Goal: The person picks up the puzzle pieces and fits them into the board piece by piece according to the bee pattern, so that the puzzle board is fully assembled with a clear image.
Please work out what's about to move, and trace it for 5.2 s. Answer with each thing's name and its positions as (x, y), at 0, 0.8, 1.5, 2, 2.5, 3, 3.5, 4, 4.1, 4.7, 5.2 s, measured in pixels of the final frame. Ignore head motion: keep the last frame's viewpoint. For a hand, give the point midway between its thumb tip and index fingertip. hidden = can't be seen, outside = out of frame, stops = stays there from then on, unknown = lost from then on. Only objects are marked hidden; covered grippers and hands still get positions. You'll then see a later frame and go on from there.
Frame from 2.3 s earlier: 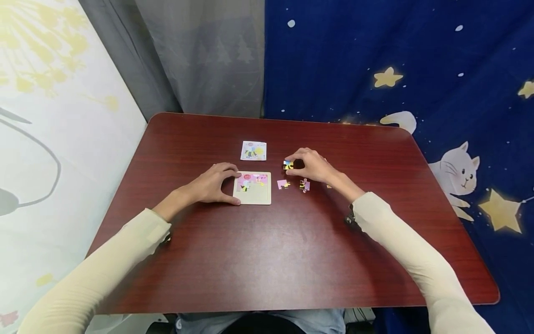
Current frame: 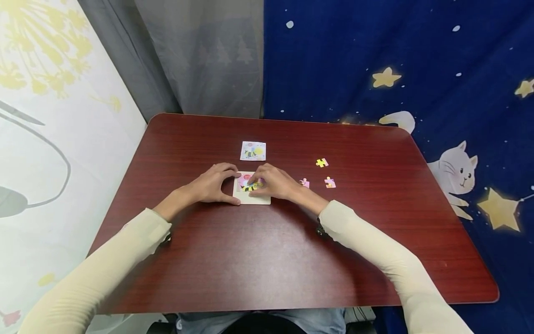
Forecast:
yellow puzzle piece: (322, 162) (322, 162) (322, 162) (322, 162) (322, 162) (322, 162) (321, 162) (321, 163) (321, 163) (318, 165) (306, 166)
right hand: (245, 191) (246, 190) (252, 187) (267, 178) (287, 168) (306, 162) (318, 161) (320, 163) (320, 163) (317, 166) (305, 167)

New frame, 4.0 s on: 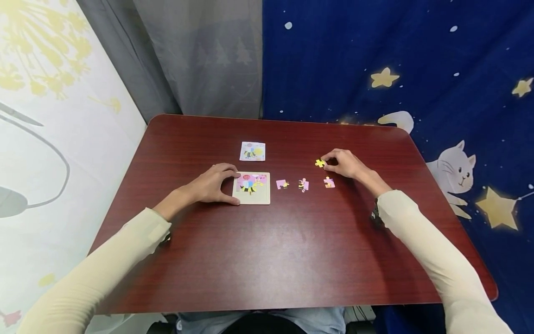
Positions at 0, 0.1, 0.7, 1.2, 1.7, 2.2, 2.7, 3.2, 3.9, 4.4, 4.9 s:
yellow puzzle piece: (320, 163) (320, 163) (317, 165) (306, 166) (290, 171) (278, 177) (264, 185) (259, 187) stops
right hand: (319, 163) (319, 163) (316, 166) (304, 167) (288, 173) (276, 179) (262, 186) (256, 189) stops

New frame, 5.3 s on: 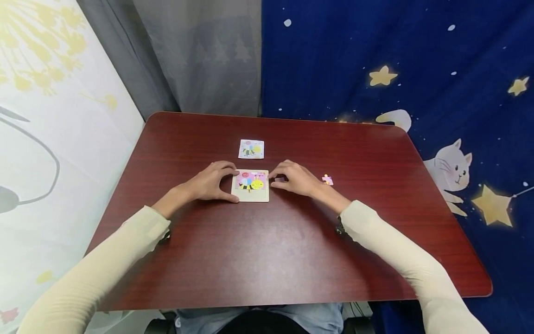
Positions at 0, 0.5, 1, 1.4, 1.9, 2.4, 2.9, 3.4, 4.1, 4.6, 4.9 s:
pink corner puzzle piece: (279, 181) (280, 182) (281, 182) (276, 179) (265, 178) (264, 183) (264, 183) (262, 184) (258, 185) (248, 189) (243, 190)
right hand: (265, 182) (275, 183) (276, 184) (271, 181) (261, 181) (259, 184) (258, 185) (259, 186) (254, 186) (244, 189) (239, 191)

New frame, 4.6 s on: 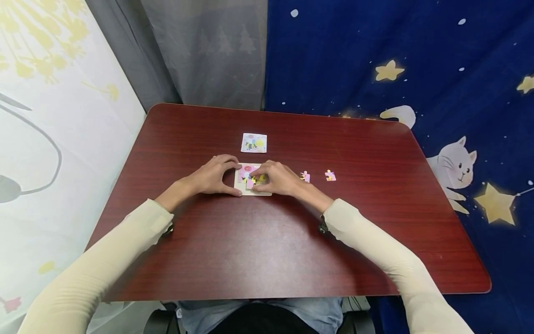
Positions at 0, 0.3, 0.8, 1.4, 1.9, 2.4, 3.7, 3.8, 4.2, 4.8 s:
right hand: (246, 183) (241, 186) (239, 187) (236, 188) (236, 186) (239, 186) (292, 172) (295, 173) (300, 178) (298, 178)

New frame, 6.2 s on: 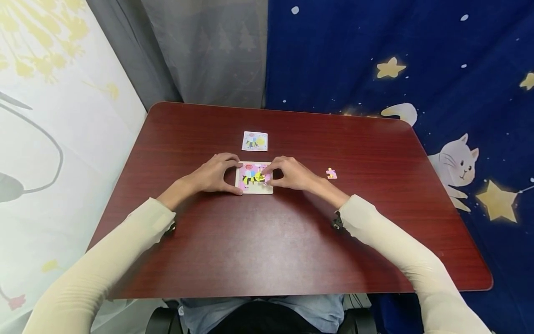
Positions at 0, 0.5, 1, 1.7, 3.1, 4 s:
pink puzzle piece with bee stripes: (265, 177) (257, 181) (255, 182) (259, 182) (256, 182) (254, 184)
right hand: (260, 179) (252, 182) (249, 182) (254, 182) (253, 183) (246, 185)

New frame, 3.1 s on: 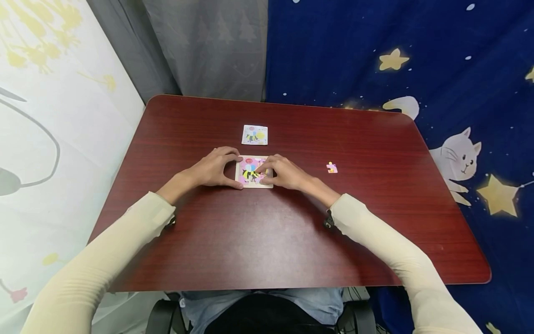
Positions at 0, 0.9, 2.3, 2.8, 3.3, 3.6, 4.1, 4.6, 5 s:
right hand: (253, 178) (246, 180) (245, 183) (246, 183) (245, 180) (248, 180) (253, 178) (262, 174) (278, 168)

